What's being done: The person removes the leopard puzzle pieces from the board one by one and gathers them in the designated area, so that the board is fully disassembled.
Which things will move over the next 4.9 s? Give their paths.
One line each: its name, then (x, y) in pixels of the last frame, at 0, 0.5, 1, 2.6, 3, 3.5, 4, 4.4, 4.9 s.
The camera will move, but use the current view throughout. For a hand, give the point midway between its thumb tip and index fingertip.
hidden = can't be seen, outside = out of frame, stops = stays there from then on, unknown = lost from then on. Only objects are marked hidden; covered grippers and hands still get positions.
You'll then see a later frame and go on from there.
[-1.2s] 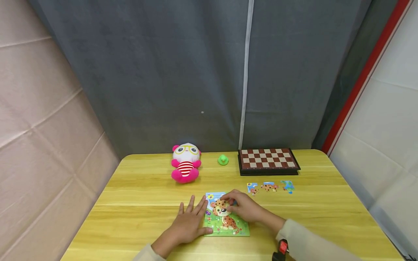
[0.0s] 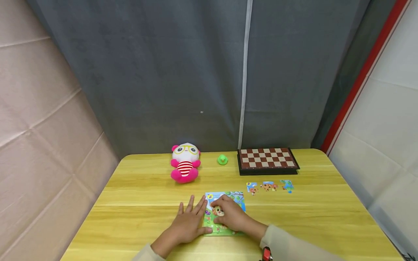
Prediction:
puzzle piece with butterfly and leopard cheek: (213, 212) (213, 212) (213, 211) (218, 206) (226, 205) (240, 203) (251, 204) (254, 205) (255, 207)
right hand: (211, 216) (211, 216) (211, 215) (217, 207) (225, 205) (239, 203) (250, 201) (253, 203) (253, 205)

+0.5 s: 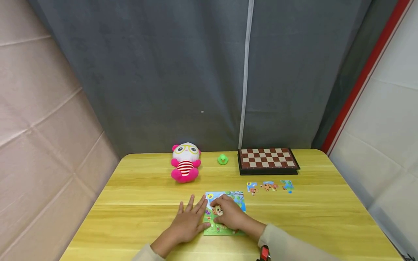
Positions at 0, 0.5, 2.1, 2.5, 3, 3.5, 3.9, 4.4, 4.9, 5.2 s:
puzzle piece with butterfly and leopard cheek: (213, 212) (213, 211) (218, 206) (226, 205) (240, 203) (251, 204) (254, 205) stops
right hand: (211, 216) (211, 215) (217, 206) (226, 204) (239, 203) (250, 201) (253, 203) stops

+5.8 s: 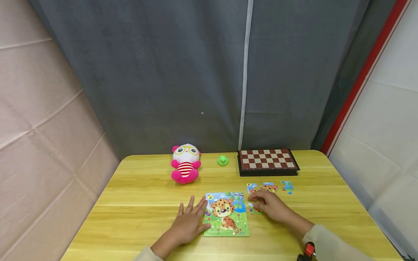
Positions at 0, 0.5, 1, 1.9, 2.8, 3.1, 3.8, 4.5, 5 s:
right hand: (251, 204) (243, 204) (234, 207) (220, 213) (222, 214) (223, 214) (222, 213) (223, 210) (223, 208)

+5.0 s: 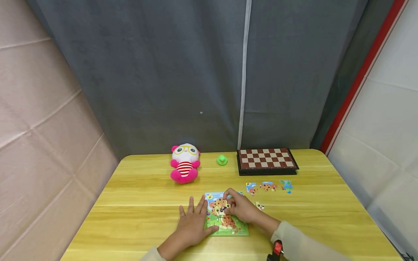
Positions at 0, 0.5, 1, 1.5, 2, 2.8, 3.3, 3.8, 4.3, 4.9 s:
puzzle piece with leopard face: (225, 210) (225, 209) (225, 211) (226, 208) (234, 207) (257, 206) (270, 204) (275, 205) stops
right hand: (223, 207) (223, 207) (223, 208) (224, 205) (231, 202) (255, 199) (269, 198) (274, 201) stops

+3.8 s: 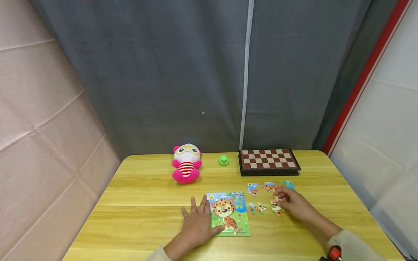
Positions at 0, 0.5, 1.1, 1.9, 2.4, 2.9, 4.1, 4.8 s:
right hand: (276, 201) (276, 202) (276, 202) (274, 201) (269, 201) (257, 202) (235, 213) (234, 216)

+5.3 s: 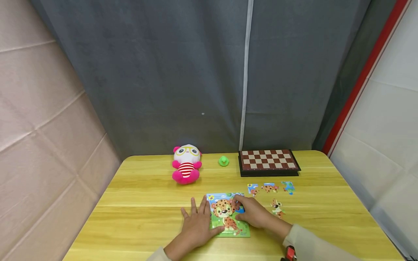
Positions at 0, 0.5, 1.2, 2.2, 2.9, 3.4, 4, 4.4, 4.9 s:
green and blue edge puzzle piece: (240, 212) (240, 210) (243, 207) (257, 205) (274, 203) (286, 204) (292, 207) stops
right hand: (234, 215) (234, 213) (238, 209) (254, 204) (269, 203) (283, 203) (291, 205) stops

